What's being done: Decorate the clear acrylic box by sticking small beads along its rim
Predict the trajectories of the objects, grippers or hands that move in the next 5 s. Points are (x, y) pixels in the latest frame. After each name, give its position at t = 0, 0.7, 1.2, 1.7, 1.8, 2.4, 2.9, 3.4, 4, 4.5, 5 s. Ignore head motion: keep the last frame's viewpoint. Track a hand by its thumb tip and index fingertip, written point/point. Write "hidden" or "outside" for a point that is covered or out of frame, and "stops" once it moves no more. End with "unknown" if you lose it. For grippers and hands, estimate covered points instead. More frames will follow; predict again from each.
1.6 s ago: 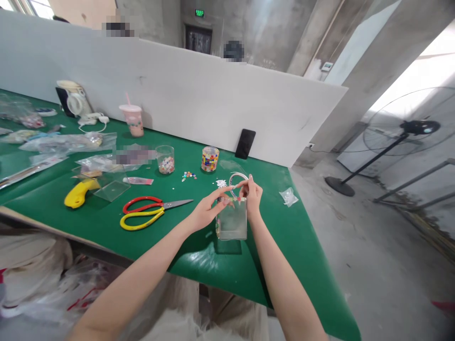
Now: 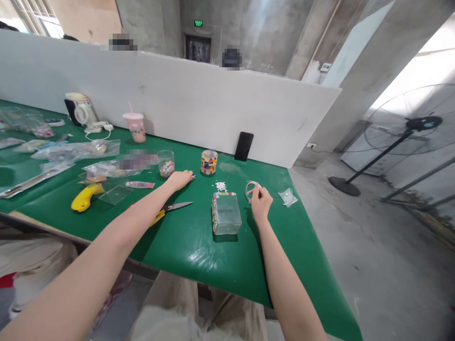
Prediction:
white double-sided tape roll: (253, 191) (249, 190) (249, 181) (246, 187) (245, 187) (248, 188) (244, 184) (243, 186) (243, 186) (242, 184) (233, 177)
left hand: (196, 179)/(194, 175) (212, 182)/(212, 181) (208, 180)/(207, 179) (189, 176)/(184, 173) (186, 177)/(181, 174) (193, 180)/(192, 178) (207, 171)/(206, 172) (204, 186)/(203, 184) (198, 180)/(196, 179) (200, 177)/(199, 179) (217, 180)/(214, 181)
right hand: (252, 185)/(254, 182) (247, 185)/(247, 183) (253, 181)/(250, 172) (248, 183)/(250, 179) (247, 184)/(248, 180) (247, 185)/(250, 181) (251, 182)/(254, 172) (250, 182)/(252, 175) (249, 182)/(250, 176) (248, 181)/(250, 174) (237, 183)/(239, 174)

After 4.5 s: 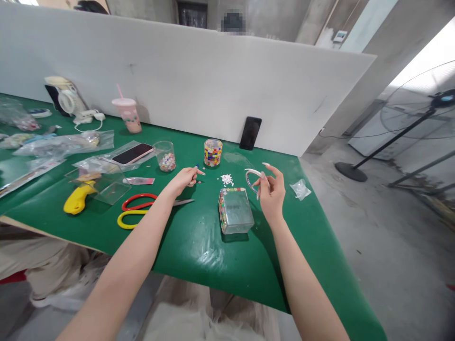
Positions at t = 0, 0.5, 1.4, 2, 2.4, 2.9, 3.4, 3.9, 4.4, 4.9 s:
white double-sided tape roll: (254, 180) (245, 173) (238, 181) stops
left hand: (204, 171)/(203, 173) (225, 175)/(221, 176) (231, 180)/(227, 179) (225, 170)/(227, 177) (229, 168)/(232, 180) (231, 173)/(232, 179) (230, 174)/(231, 178) stops
right hand: (262, 176)/(264, 168) (250, 180)/(252, 169) (252, 181)/(251, 173) (251, 180)/(250, 173) (250, 180)/(249, 174) (247, 184)/(246, 177) stops

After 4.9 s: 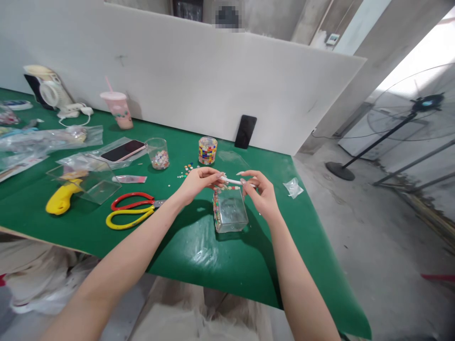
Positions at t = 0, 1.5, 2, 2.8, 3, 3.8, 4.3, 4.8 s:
left hand: (225, 174)/(222, 177) (226, 185)/(225, 181) (228, 188)/(227, 181) (227, 187)/(226, 180) (226, 186)/(226, 180) (226, 185)/(226, 179) stops

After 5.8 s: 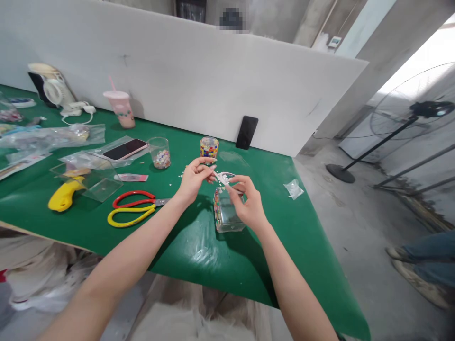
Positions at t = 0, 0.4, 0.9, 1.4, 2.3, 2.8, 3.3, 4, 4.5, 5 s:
white double-sided tape roll: (227, 180) (251, 179) (253, 186) (255, 183) (264, 172) stops
small blue square bead: hidden hidden hidden (285, 165) (308, 194) (299, 187) (292, 182) (292, 180) (284, 188) (277, 195)
left hand: (209, 161)/(209, 160) (207, 160)/(208, 157) (236, 165)/(237, 161) (297, 148)/(290, 123) (281, 196)/(273, 226) (277, 195)/(269, 223) (277, 192)/(266, 213) (277, 194)/(273, 208) (256, 204)/(252, 219) (260, 205)/(252, 224)
right hand: (230, 188)/(231, 184) (249, 180)/(249, 174) (255, 174)/(253, 170) (276, 175)/(284, 146) (313, 207)/(295, 165) (321, 228)/(301, 155) (315, 220)/(292, 154) (285, 179)/(290, 165) (283, 191)/(281, 217) (271, 199)/(260, 219)

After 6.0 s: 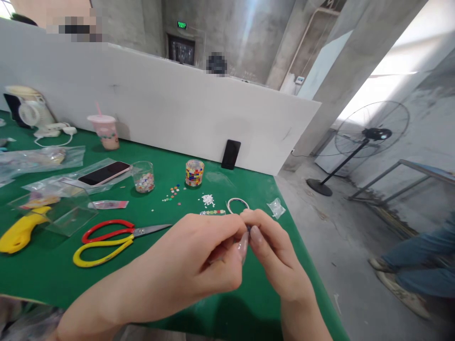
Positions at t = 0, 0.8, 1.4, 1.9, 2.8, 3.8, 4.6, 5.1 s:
small blue square bead: (249, 229) (250, 226) (250, 224) (250, 223) (252, 227) (257, 234) stops
left hand: (232, 239)/(220, 260) (234, 236)/(218, 253) (236, 234)/(220, 254) (239, 235)/(232, 256) (240, 235)/(228, 255) (246, 245)/(226, 259) (239, 246)/(222, 258) (242, 246)/(225, 260)
right hand: (246, 232)/(232, 244) (244, 226)/(246, 241) (250, 221)/(242, 244) (247, 226)/(243, 244) (253, 222)/(251, 249) (257, 225)/(259, 257) stops

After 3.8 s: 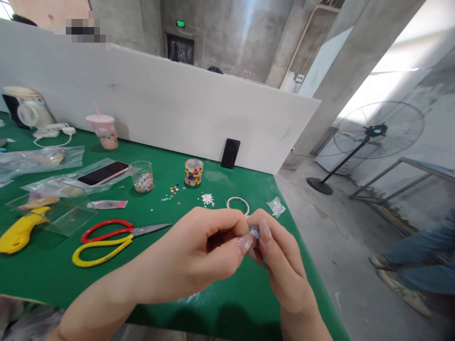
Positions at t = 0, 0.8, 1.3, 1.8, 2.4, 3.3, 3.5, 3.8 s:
small blue square bead: (254, 232) (253, 233) (255, 233) (256, 233) (253, 231) (249, 223) (255, 227) (262, 226)
left hand: (243, 243)/(223, 257) (236, 245)/(218, 256) (239, 244)/(221, 258) (245, 244)/(231, 268) (247, 242)/(227, 260) (242, 235)/(228, 254) (242, 234)/(225, 255) (232, 224)/(222, 246)
right hand: (254, 222)/(256, 255) (254, 223)/(254, 256) (254, 224)/(256, 256) (253, 223)/(252, 255) (252, 226)/(253, 256) (247, 226)/(243, 244) (257, 219)/(257, 249) (266, 216)/(265, 249)

